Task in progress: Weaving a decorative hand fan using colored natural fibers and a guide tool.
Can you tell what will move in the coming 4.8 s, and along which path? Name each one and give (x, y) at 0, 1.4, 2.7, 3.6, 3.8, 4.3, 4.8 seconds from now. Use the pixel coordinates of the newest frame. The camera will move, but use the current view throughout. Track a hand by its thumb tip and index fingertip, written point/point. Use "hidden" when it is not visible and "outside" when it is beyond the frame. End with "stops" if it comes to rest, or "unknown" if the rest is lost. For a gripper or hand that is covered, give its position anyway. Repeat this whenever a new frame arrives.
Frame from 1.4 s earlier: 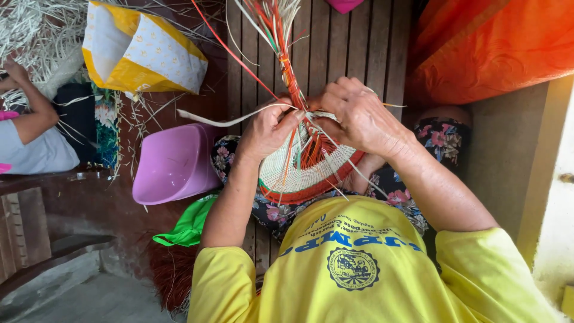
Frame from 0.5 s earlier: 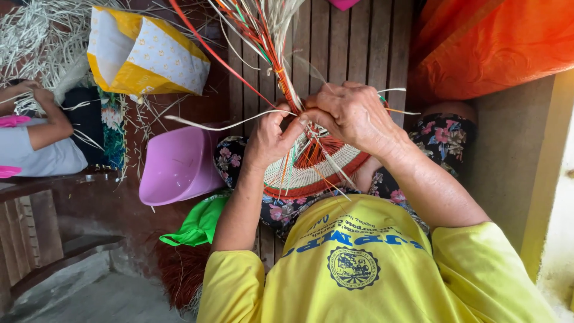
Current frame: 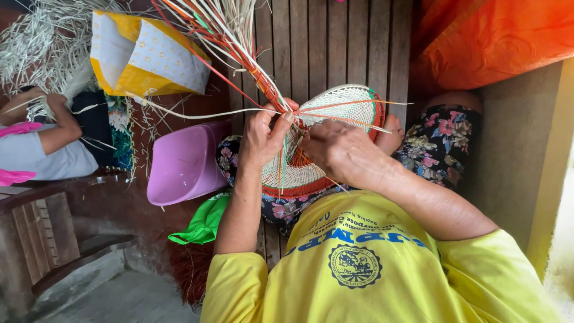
woven red and cream hand fan: (316, 139) (317, 142) (320, 146) (324, 142) (323, 142) (328, 144) (328, 140)
left hand: (289, 115)/(295, 107) (302, 116)/(308, 103) (302, 116)/(313, 106) (301, 117)/(311, 109) (310, 122)/(317, 114) (319, 121)/(319, 111) (312, 114)/(314, 103)
right hand: (303, 151)/(307, 153) (312, 133)/(325, 122) (323, 126)/(328, 123) (326, 132)/(331, 129) (322, 127)/(324, 121) (320, 116)/(325, 116) (323, 119)/(323, 119)

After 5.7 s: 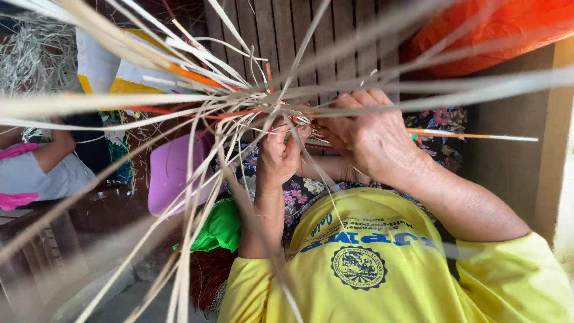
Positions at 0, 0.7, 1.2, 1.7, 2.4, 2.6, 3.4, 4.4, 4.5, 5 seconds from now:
woven red and cream hand fan: (316, 135) (303, 114) (329, 137) (330, 138) (329, 142) (328, 143) (343, 156) (320, 143) (321, 144) (326, 136)
left hand: (309, 129)/(307, 123) (298, 129)/(298, 120) (295, 118)/(304, 107) (305, 122)/(311, 106) (301, 122)/(311, 107) (303, 120)/(311, 103) (306, 111)/(307, 110) (300, 113)/(311, 99) (300, 114)/(310, 99) (305, 121)/(314, 104)
right hand: (322, 126)/(329, 125) (312, 130)/(299, 136) (318, 120)/(314, 119) (319, 119)/(311, 113) (321, 124)/(323, 117) (327, 117)/(322, 116) (294, 116)/(290, 119) (310, 119)/(307, 115) (311, 118)/(309, 115) (316, 151)/(316, 147)

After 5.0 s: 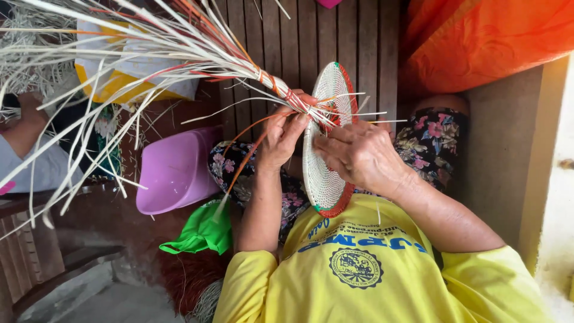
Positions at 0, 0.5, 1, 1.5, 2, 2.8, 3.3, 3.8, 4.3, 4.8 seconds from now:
woven red and cream hand fan: (328, 133) (335, 129) (333, 126) (338, 125) (337, 125) (339, 118) (336, 118) (338, 117) (332, 119) (330, 122)
left hand: (309, 117)/(317, 102) (310, 118)/(320, 106) (308, 117)/(316, 104) (307, 119)/(314, 104) (305, 122)/(309, 106) (298, 125)/(307, 110) (300, 131)/(303, 113) stops
right hand: (318, 145)/(318, 142) (318, 128)/(327, 122) (323, 131)/(317, 130) (300, 166)/(296, 166) (301, 176)/(296, 178) (317, 143)/(324, 142) (307, 142)/(306, 138) (299, 141)/(290, 137) (321, 142)/(317, 138) (311, 131)/(318, 126)

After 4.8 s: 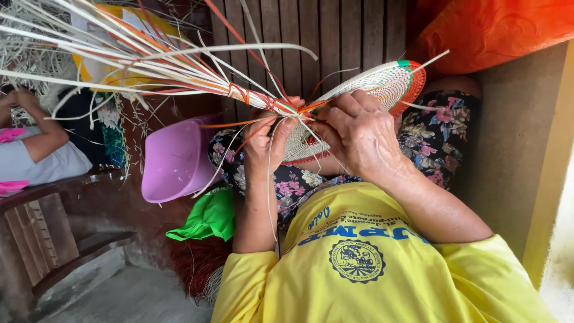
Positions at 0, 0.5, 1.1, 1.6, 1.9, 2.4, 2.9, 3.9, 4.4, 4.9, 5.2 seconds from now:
woven red and cream hand fan: (332, 112) (337, 112) (340, 113) (340, 115) (342, 115) (329, 122) (328, 123) (338, 115) (338, 118) (312, 119) (309, 115)
left hand: (297, 119)/(300, 102) (294, 118)/(295, 102) (296, 123)/(303, 109) (304, 128)/(306, 114) (308, 127)/(305, 116) (295, 123)/(303, 112) (297, 126)/(293, 110) (303, 126)/(307, 115) (304, 126)/(305, 109) (297, 120)/(305, 114) (293, 116)/(301, 96)
right hand: (312, 122)/(319, 116) (312, 133)/(313, 137) (327, 149)/(331, 151) (319, 151)/(308, 152) (304, 143)/(290, 131) (316, 124)/(315, 113) (317, 122)/(312, 112) (319, 137)/(325, 129) (314, 146)/(309, 144) (313, 127)/(308, 117) (313, 123)/(313, 109)

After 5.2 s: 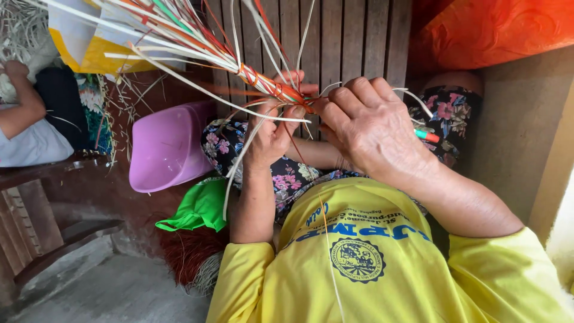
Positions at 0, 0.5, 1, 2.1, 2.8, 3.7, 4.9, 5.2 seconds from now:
woven red and cream hand fan: (314, 108) (317, 104) (330, 122) (343, 124) (345, 130) (338, 120) (328, 116) (332, 116)
left hand: (297, 109)/(305, 87) (298, 101)/(306, 89) (299, 104)/(319, 92) (315, 105)/(337, 91) (318, 106)/(332, 82) (306, 94)/(314, 83) (291, 99)/(304, 93) (292, 99)/(305, 92)
right hand: (318, 117)/(319, 102) (318, 129)/(322, 129) (337, 123)/(332, 110) (356, 111)/(348, 106) (342, 120)/(331, 117) (438, 90)/(379, 81) (335, 128)/(314, 115) (316, 126)/(319, 125)

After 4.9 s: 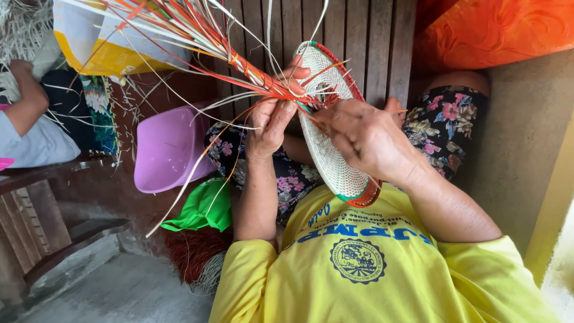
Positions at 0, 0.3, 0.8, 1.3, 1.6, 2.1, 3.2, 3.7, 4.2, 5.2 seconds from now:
woven red and cream hand fan: (328, 118) (332, 118) (330, 133) (335, 137) (327, 127) (286, 106) (314, 124) (311, 127) (310, 123) (267, 100)
left hand: (290, 102)/(304, 95) (292, 101)/(305, 94) (302, 107)/(312, 97) (308, 108)/(316, 102) (299, 100)/(310, 91) (234, 85)/(242, 76) (260, 105)/(265, 97) (259, 107)/(264, 99) (259, 105)/(264, 97) (226, 77)/(231, 67)
right hand: (336, 130)/(314, 117) (316, 128)/(319, 127) (290, 103)/(293, 80) (283, 109)/(281, 96) (312, 117)/(323, 115) (328, 117)/(327, 117) unknown

